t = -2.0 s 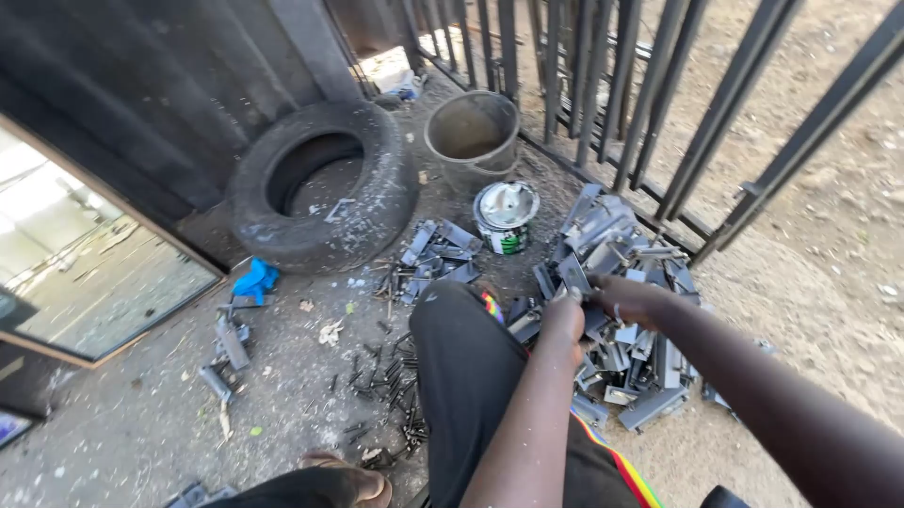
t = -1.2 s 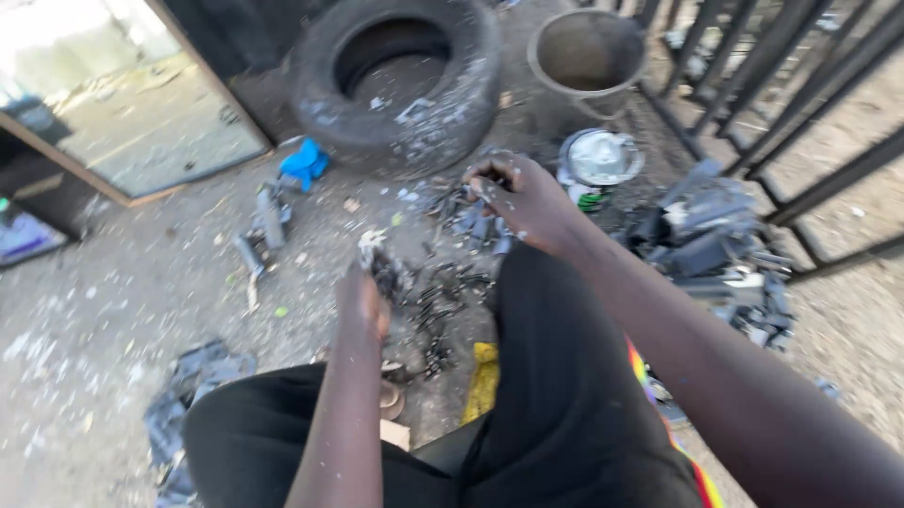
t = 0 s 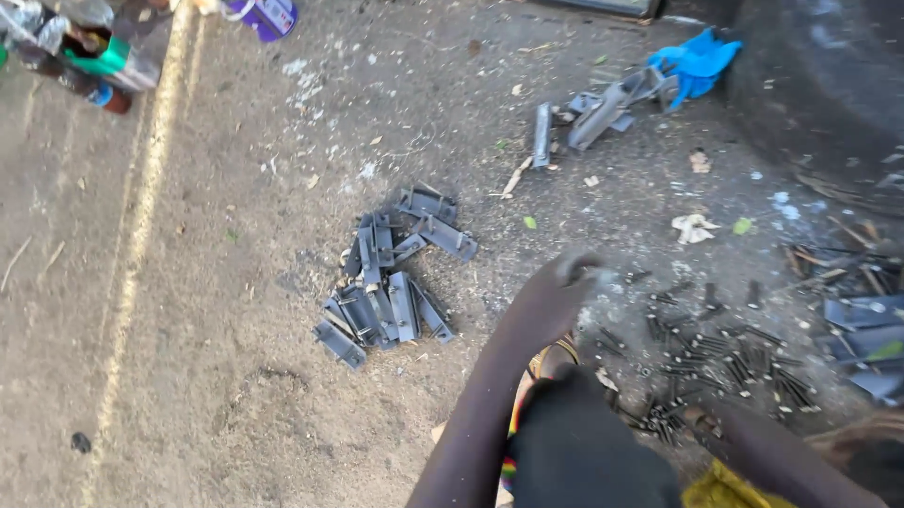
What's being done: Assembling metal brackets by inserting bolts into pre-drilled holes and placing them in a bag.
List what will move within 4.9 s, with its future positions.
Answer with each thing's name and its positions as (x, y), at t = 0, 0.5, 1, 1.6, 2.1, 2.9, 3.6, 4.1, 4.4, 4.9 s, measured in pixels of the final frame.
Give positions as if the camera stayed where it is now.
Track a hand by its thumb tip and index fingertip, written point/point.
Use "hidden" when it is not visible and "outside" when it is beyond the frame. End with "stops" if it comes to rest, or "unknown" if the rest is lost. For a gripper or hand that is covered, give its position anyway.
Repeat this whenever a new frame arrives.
bunch of grey metal brackets: (379, 316) (379, 316) (379, 316) (379, 316) (377, 303) (531, 248) (655, 211) stops
left hand: (605, 279)/(609, 273) (511, 433)/(480, 424) (424, 321)/(380, 328) (356, 293)/(336, 312) (340, 304)/(343, 320) (512, 251)/(508, 255) (563, 256)/(540, 252) (602, 283)/(594, 270) (578, 265)/(573, 264) (569, 339)/(573, 332)
right hand: (698, 438)/(686, 392) (616, 440)/(612, 439) (622, 352)/(620, 356) (447, 314)/(444, 302) (404, 288)/(425, 279) (572, 256)/(578, 240) (742, 314)/(743, 313) (666, 381)/(663, 378) (656, 380)/(644, 359) (687, 402)/(681, 404)

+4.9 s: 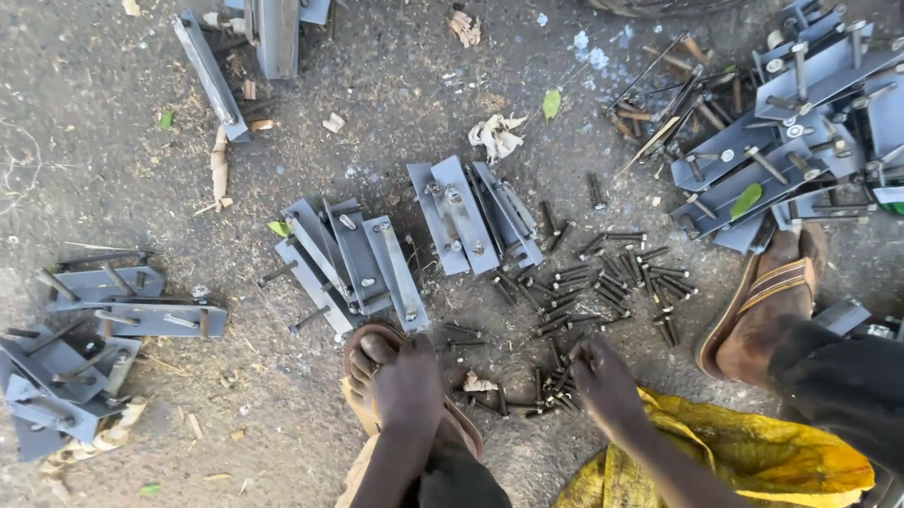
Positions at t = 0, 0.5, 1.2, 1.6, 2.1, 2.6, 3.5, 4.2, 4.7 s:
pair of grey angle brackets with bolts: (438, 220) (438, 220) (438, 220) (438, 220) (438, 220) (438, 220) (412, 211) (418, 220) (390, 234)
handful of small steel nuts: (559, 391) (559, 391) (551, 393) hidden hidden hidden (532, 341) (538, 339) (541, 290)
left hand: (416, 364)/(418, 346) (426, 345)/(429, 327) (404, 343)/(408, 341) (399, 335)/(410, 342) (440, 352)/(418, 340) (467, 334)/(470, 331) (428, 243)/(390, 204) (430, 234)/(402, 218) (395, 260)/(374, 237)
right hand: (578, 360)/(572, 365) (561, 391)/(564, 410) (557, 408)/(553, 404) (563, 391)/(536, 374) (562, 395)/(533, 367) (537, 355)/(535, 365) (537, 320)/(527, 315) (543, 307)/(529, 309) (541, 252)/(519, 270)

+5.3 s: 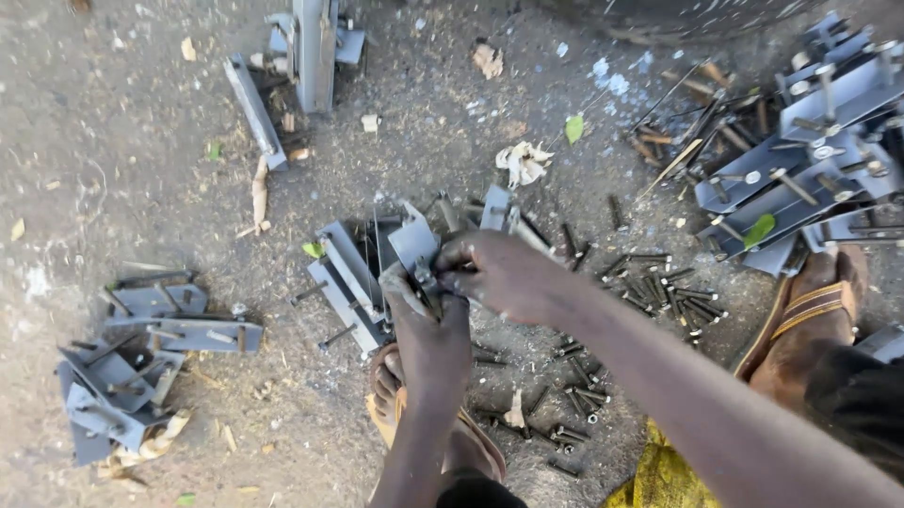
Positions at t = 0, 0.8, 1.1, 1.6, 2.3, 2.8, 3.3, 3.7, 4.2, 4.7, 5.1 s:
pair of grey angle brackets with bolts: (417, 248) (429, 233) (383, 163) outside outside outside outside outside (794, 272) (662, 238) (580, 231)
left hand: (457, 304)/(436, 267) (377, 343)/(385, 304) unknown
right hand: (457, 285)/(433, 282) (576, 277)/(562, 201) unknown

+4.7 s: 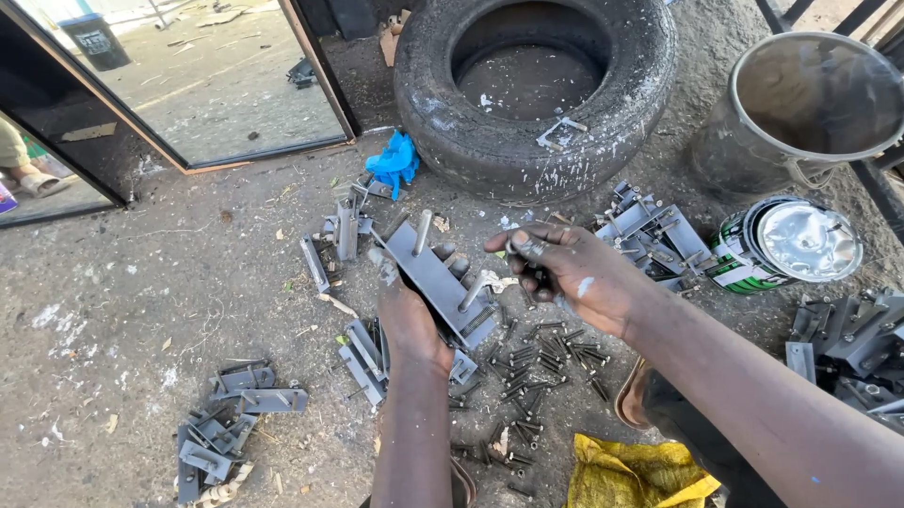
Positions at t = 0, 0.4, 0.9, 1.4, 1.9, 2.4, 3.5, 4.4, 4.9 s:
pair of grey angle brackets with bolts: (436, 282) (415, 284) (415, 283) (413, 284) (414, 283) (420, 289) (424, 292) (425, 292) (417, 289)
handful of small steel nuts: (538, 275) (515, 287) (519, 290) hidden hidden hidden hidden (528, 295) hidden
left hand: (393, 260)/(430, 254) (377, 270)/(410, 262) (363, 278)/(412, 264) (381, 262)/(415, 252) (377, 276)/(406, 265) (382, 263)/(416, 255) (379, 270)/(425, 272) (390, 270)/(414, 261) (384, 274)/(417, 261)
right hand: (518, 246)/(496, 247) (488, 307)/(473, 295) (476, 304)/(481, 316) (473, 301)/(471, 318) (472, 321)/(466, 313) (480, 327)/(479, 345) (506, 270)/(490, 295) (490, 293)/(497, 303) (477, 305)/(469, 292)

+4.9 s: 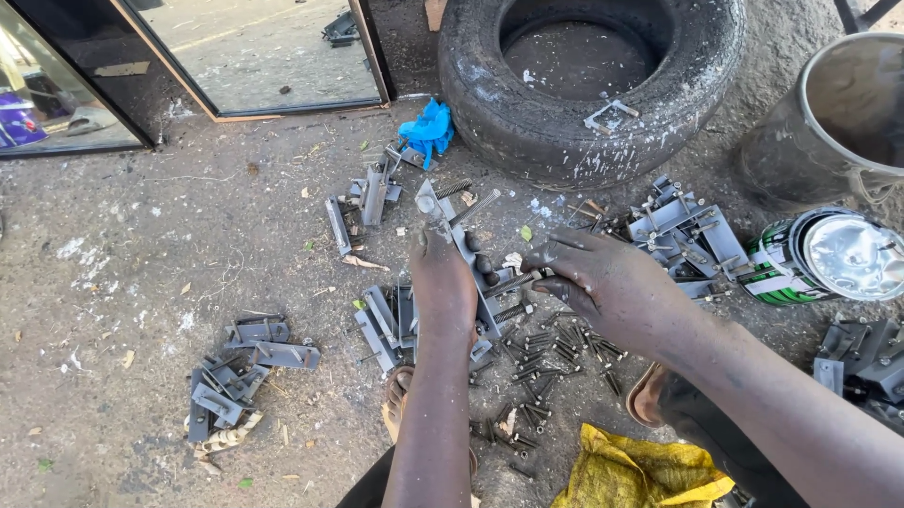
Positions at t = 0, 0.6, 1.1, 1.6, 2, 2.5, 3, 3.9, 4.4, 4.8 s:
pair of grey angle brackets with bolts: (459, 257) (469, 254) (466, 253) (465, 251) (455, 251) (463, 251) (482, 258) (499, 261) (505, 261) (508, 259)
handful of small steel nuts: hidden hidden hidden hidden hidden (611, 255) (596, 257) (599, 233) (601, 218) (605, 215)
left hand: (429, 237)/(461, 229) (440, 223)/(444, 216) (439, 225)/(455, 218) (441, 221)/(468, 215) (428, 225)/(446, 213) (442, 230)/(442, 220) (463, 233)/(457, 222) (479, 243)/(481, 231) (492, 237)/(483, 230) (492, 227)/(491, 226)
right hand: (530, 277)/(520, 263) (544, 270)/(568, 306) (542, 272)/(551, 272) (549, 272)/(558, 284) (538, 271)/(544, 272) (610, 237)/(592, 233) (591, 213)/(556, 227) (569, 226)/(563, 207) (561, 231)/(555, 212) (561, 230)/(566, 221)

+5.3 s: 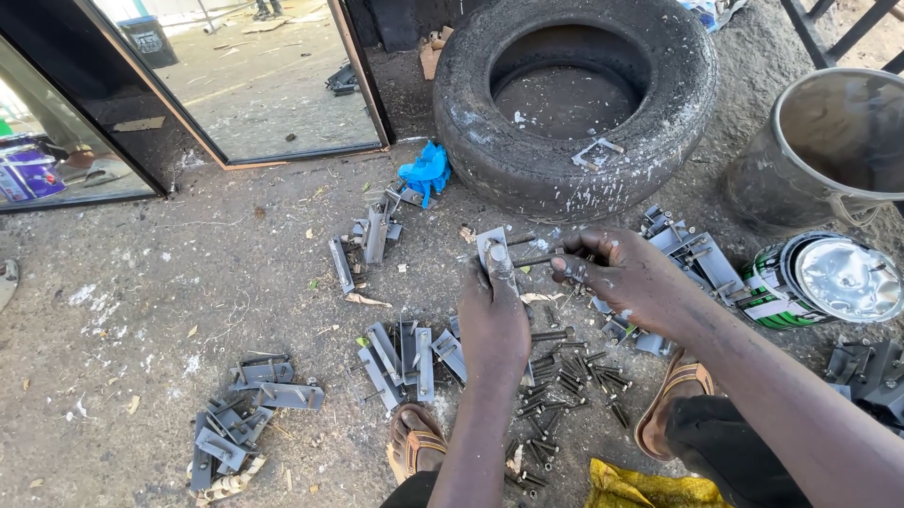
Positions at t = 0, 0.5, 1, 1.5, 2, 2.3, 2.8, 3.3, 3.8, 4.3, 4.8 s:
pair of grey angle brackets with bolts: (504, 294) (508, 292) (499, 293) (500, 294) (507, 292) (519, 297) stops
left hand: (493, 259)/(491, 262) (500, 258)/(501, 258) (486, 260)/(498, 263) (482, 263)/(501, 269) (488, 261)/(500, 255) (514, 265)/(519, 266) (509, 263)/(514, 265) (512, 261)/(522, 264) (513, 265)/(530, 275) (512, 268)/(528, 272) (516, 264)/(528, 263)
right hand: (551, 267)/(545, 269) (573, 226)/(567, 287) (567, 271)/(557, 256) (587, 259)/(587, 234) (604, 230)/(578, 222) (576, 240)/(564, 229) (562, 252)/(564, 249) (568, 230)/(562, 252) (577, 234)/(561, 258) (565, 243)/(560, 256) (574, 238)/(565, 252)

